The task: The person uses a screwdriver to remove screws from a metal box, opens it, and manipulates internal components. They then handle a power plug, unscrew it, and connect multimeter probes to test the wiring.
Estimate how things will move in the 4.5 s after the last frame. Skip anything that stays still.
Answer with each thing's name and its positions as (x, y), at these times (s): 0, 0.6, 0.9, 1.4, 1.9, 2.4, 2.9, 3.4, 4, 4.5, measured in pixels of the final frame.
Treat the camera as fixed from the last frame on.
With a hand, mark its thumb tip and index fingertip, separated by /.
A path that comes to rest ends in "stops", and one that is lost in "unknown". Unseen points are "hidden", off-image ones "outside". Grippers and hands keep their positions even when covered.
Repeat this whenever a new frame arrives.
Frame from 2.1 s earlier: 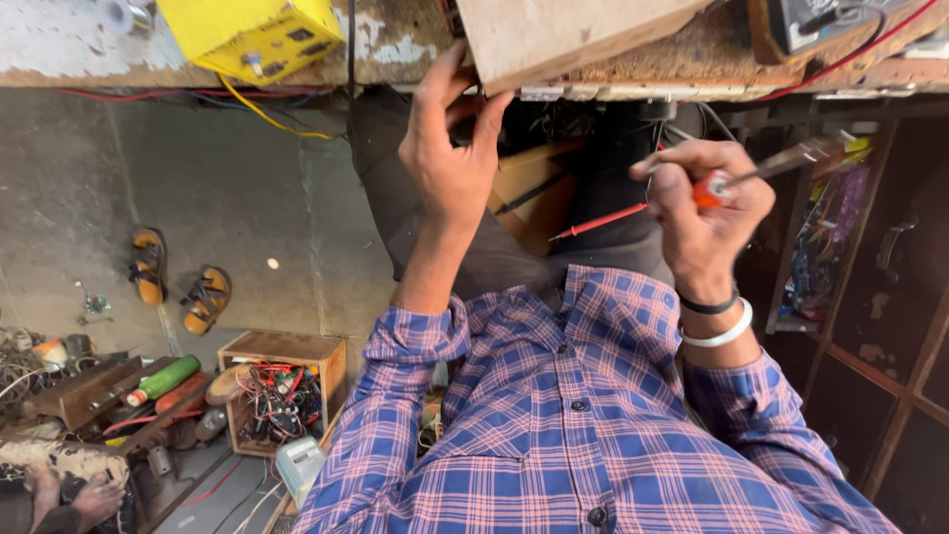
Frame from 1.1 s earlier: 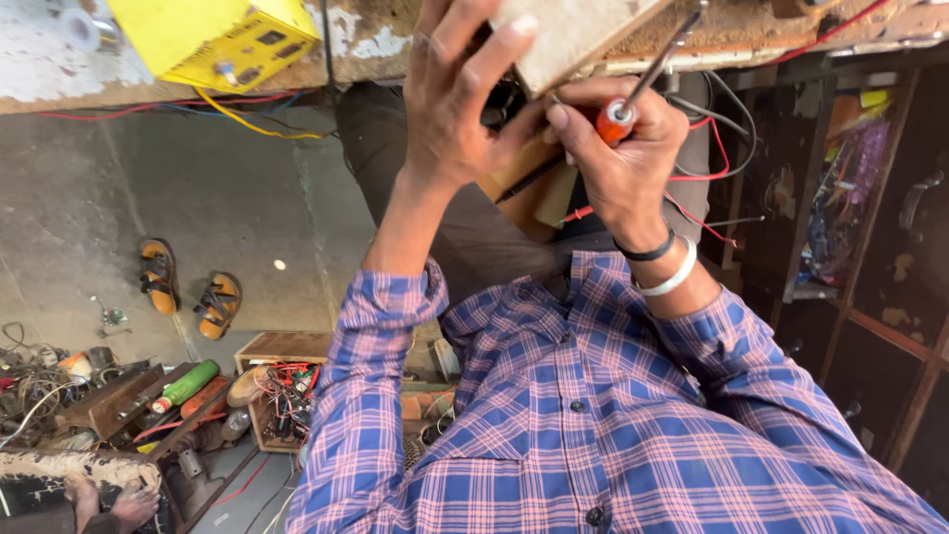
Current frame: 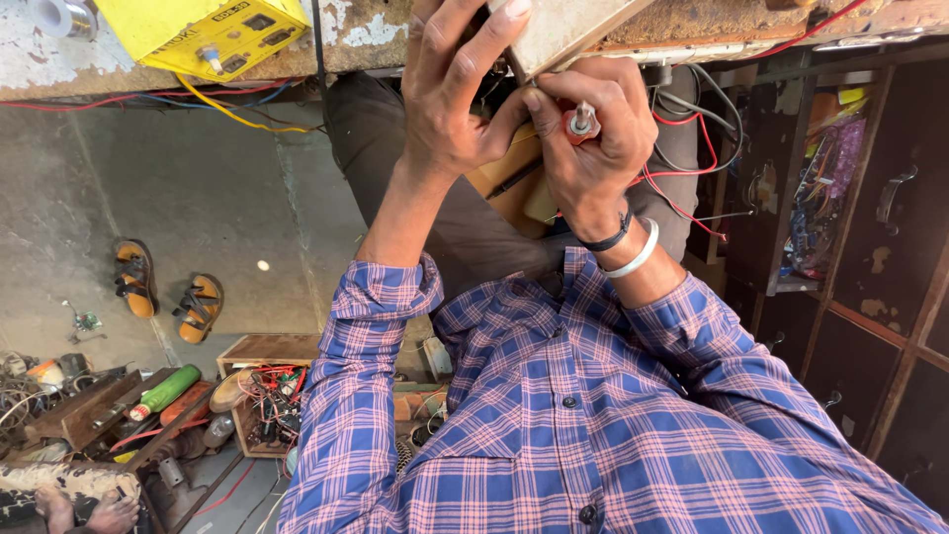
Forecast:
orange-handled screwdriver: (583, 122) (604, 84) (613, 81) (648, 196) (641, 195) (640, 204) (629, 209) (620, 208) (613, 202) (610, 204)
beige metal box: (564, 22) (566, 22) (566, 23) (582, 14) (578, 11) (574, 8) (576, 4) outside outside outside
small metal screw: (529, 83) (533, 78) (535, 75) (541, 82) (543, 80) (547, 81) (549, 81) (541, 84) hidden hidden
left hand: (546, 82)/(512, 19) (548, 86)/(513, 13) (552, 87)/(515, 18) (549, 84)/(526, 20) (549, 88)/(527, 17) (549, 84)/(527, 15) (558, 87)/(538, 19) (545, 85)/(527, 16) (551, 74)/(523, 7) (541, 72)/(519, 8)
right hand: (528, 89)/(553, 81) (540, 82)/(561, 89) (571, 81)/(578, 59) (647, 206)/(677, 167) (643, 213)/(662, 180) (669, 202)/(636, 214) (659, 193)/(614, 229) (642, 214)/(619, 220) (647, 184)/(606, 230) (644, 186)/(603, 236)

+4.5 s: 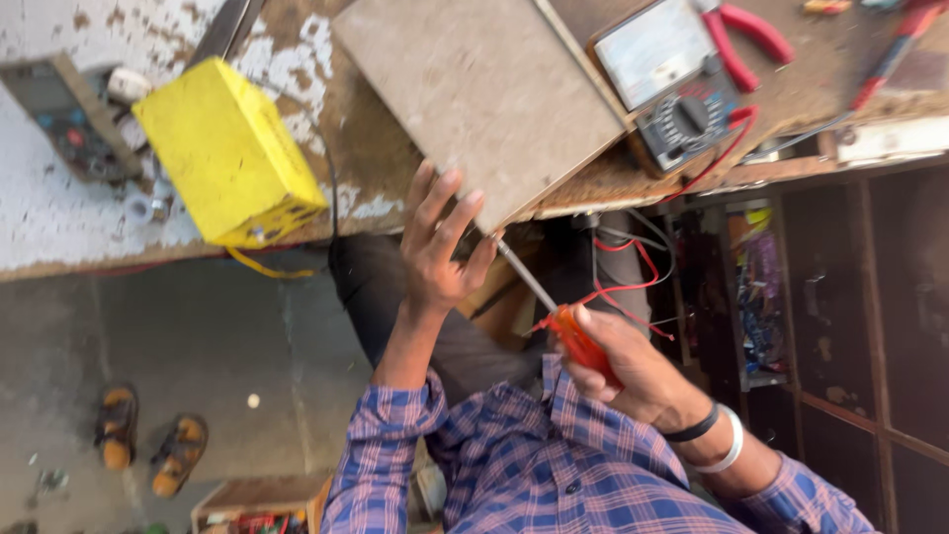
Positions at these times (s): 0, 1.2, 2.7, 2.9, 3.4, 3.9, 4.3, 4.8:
beige metal box: (482, 92) (526, 151) (528, 142) stops
right hand: (584, 304)/(561, 345) (590, 306)/(562, 343) (581, 307)/(556, 321) (592, 303)/(552, 327) (568, 326)/(553, 320) (580, 312)/(555, 318) (563, 325)/(565, 300) (556, 325)/(565, 296)

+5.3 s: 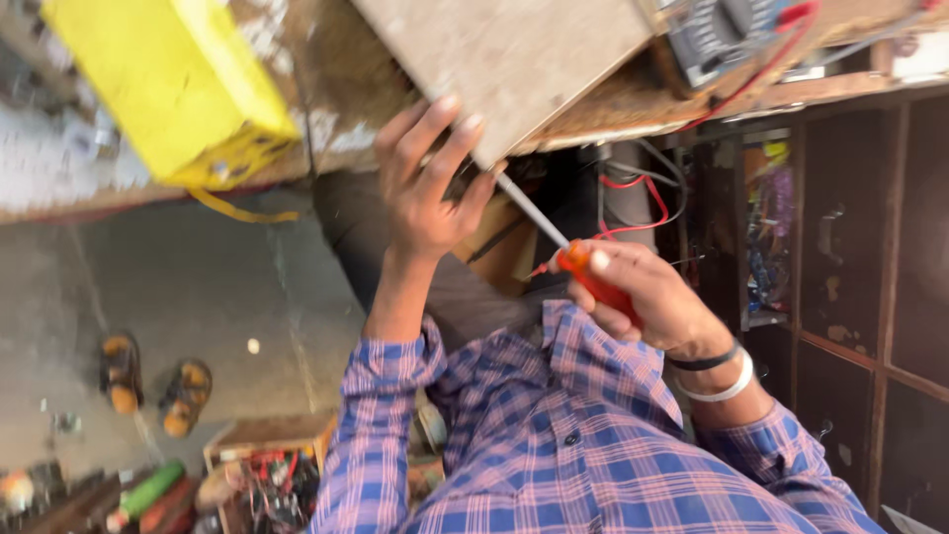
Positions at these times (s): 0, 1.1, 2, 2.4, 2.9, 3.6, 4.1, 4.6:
orange-handled screwdriver: (574, 257) outside outside (884, 148) (615, 249) (587, 259) (592, 260) (585, 269)
beige metal box: (504, 52) outside stops
left hand: (500, 162)/(475, 124) (491, 168)/(457, 130) (492, 167)/(455, 128) (504, 188)/(464, 167) (560, 262)/(568, 264) (493, 224)/(502, 218) (498, 232)/(505, 222) (517, 202)/(527, 198)
right hand: (595, 251)/(557, 269) outside outside (838, 203)/(806, 194) (585, 271)/(580, 252) (575, 281)/(569, 226) (581, 282)/(572, 227) (583, 289)/(586, 268)

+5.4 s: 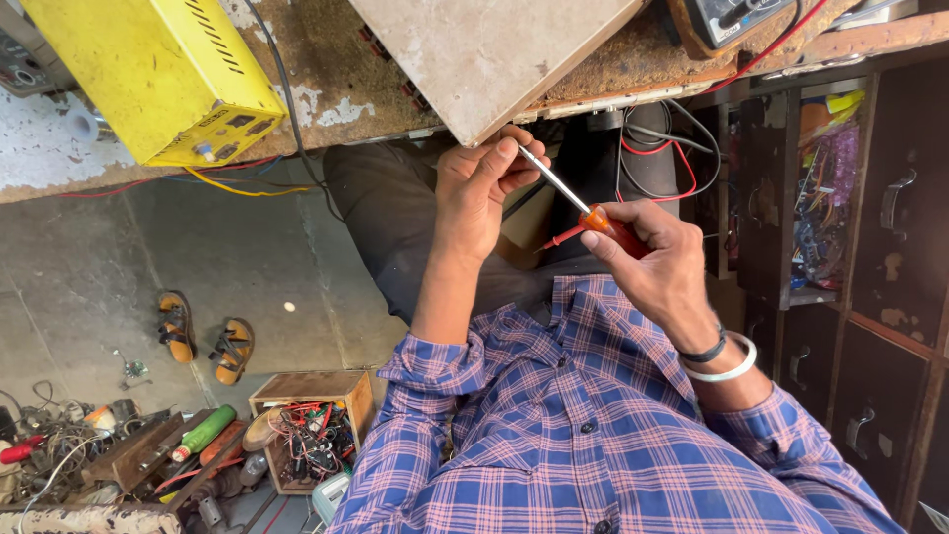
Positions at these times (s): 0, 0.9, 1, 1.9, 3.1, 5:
orange-handled screwdriver: (593, 218) (585, 217) (586, 216) (576, 224) (569, 210) (554, 222)
small metal screw: (517, 145) (510, 134) (511, 133) (511, 124) (500, 112) (495, 119)
left hand: (507, 143)/(525, 137) (505, 143)/(529, 126) (502, 144)/(528, 126) (533, 166)/(540, 161) (440, 144)/(450, 156) unknown
right hand: (587, 236)/(602, 211) (579, 235)/(593, 211) (579, 234)/(593, 210) (613, 208)/(557, 241) (609, 222)/(564, 240) (557, 259)/(568, 224)

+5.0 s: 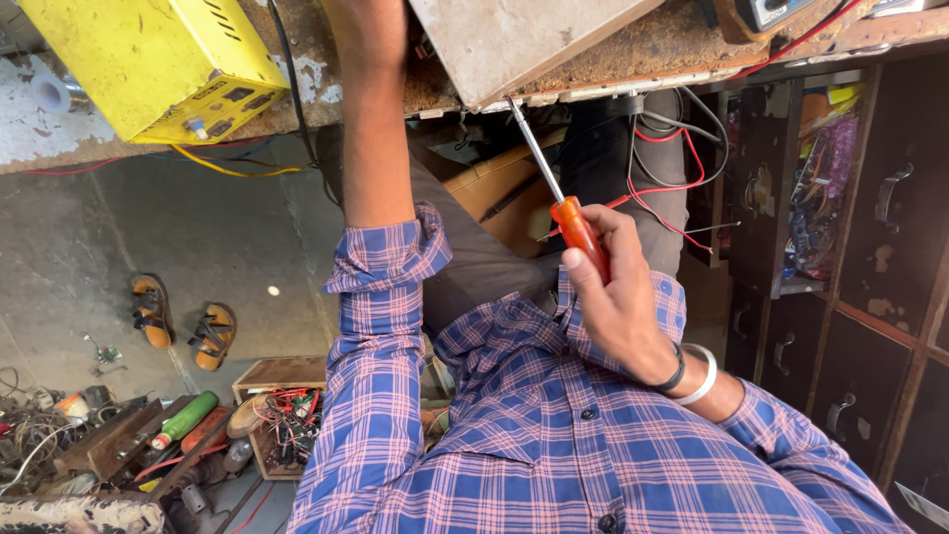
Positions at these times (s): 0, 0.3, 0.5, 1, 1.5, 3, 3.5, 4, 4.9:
orange-handled screwdriver: (566, 211) (566, 207) (567, 205) (555, 234) outside outside outside outside (651, 191)
analog multimeter with leads: (771, 12) (771, 12) (771, 12) (771, 12) (771, 12) outside hidden hidden hidden
right hand: (569, 249)/(581, 212) (588, 240)/(573, 212) (600, 221)/(565, 210) (593, 237)/(553, 250) outside outside outside outside (603, 196)/(622, 180)

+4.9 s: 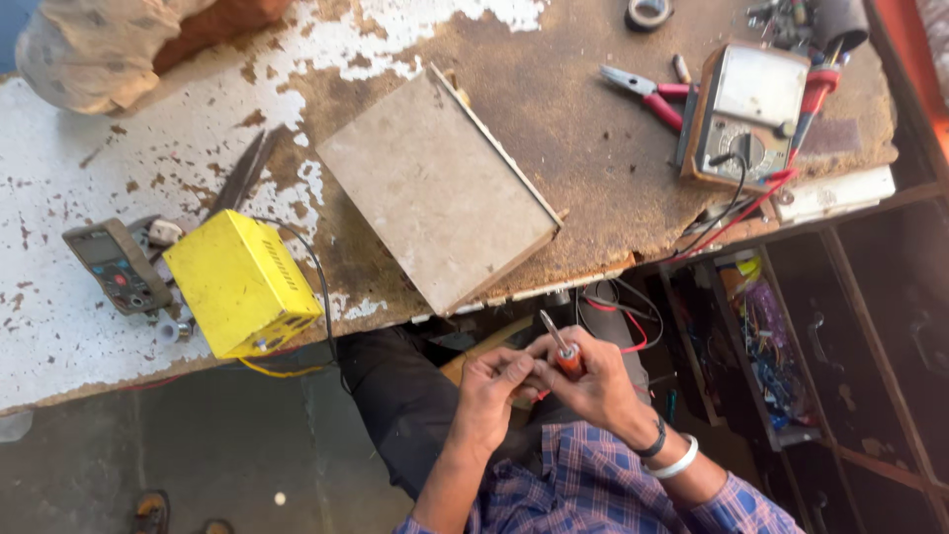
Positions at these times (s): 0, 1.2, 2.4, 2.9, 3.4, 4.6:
orange-handled screwdriver: (568, 356) (569, 371) (583, 335) (585, 325) (587, 322) (582, 316)
small metal screw: hidden (504, 330) (533, 266) (529, 256) (530, 254) (526, 248)
left hand: (524, 361)/(533, 364) (500, 327)/(509, 319) (527, 278)/(546, 258) (532, 290)/(548, 264) (532, 290)/(547, 263) (553, 280)/(559, 279)
right hand: (536, 364)/(546, 351) (560, 384)/(549, 343) (583, 351)/(599, 329) (584, 336)/(596, 316) (588, 331)/(599, 311) (619, 364)/(622, 325)

